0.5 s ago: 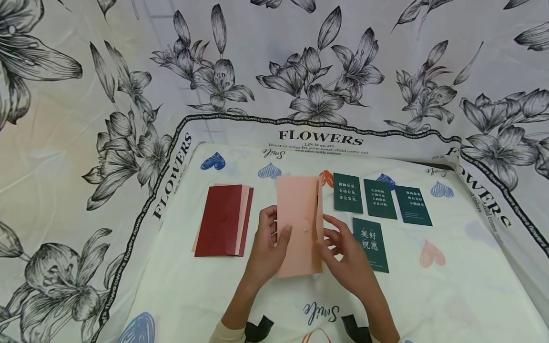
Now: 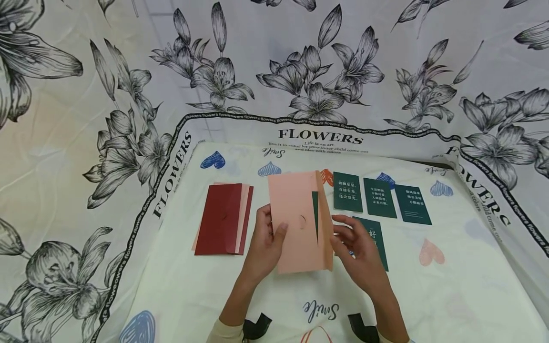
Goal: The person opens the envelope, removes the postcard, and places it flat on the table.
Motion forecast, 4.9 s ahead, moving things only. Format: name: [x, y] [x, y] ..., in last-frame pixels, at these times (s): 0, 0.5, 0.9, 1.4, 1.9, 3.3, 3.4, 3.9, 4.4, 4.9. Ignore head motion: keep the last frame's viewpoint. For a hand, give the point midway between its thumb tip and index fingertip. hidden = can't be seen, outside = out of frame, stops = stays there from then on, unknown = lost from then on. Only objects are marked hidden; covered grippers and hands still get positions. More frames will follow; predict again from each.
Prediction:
pink envelope: [297, 222] [297, 222] [301, 226] [304, 227] [303, 227] [291, 222] [288, 222] [288, 226] [286, 230] [282, 232]
green postcard with large white characters: [315, 215] [314, 217] [322, 218] [328, 221] [331, 227] [401, 215] [412, 217] [420, 230] [412, 244] [410, 247]
left hand: [276, 215] [274, 215] [284, 222] [290, 226] [288, 223] [274, 219] [272, 219] [268, 217] [263, 212] [264, 215]
right hand: [327, 228] [338, 226] [325, 229] [321, 230] [331, 227] [420, 219] [432, 220] [443, 229] [430, 239] [426, 243]

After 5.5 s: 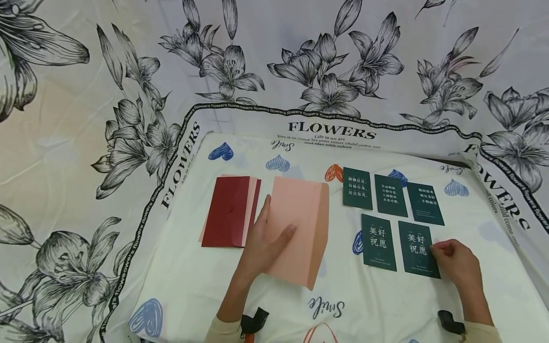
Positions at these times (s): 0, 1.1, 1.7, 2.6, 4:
pink envelope: [293, 230] [321, 239] [326, 240] [315, 240] [230, 211]
left hand: [275, 209] [304, 220] [306, 225] [296, 221] [210, 195]
right hand: [435, 248] [338, 237] [337, 241] [327, 241] [334, 242]

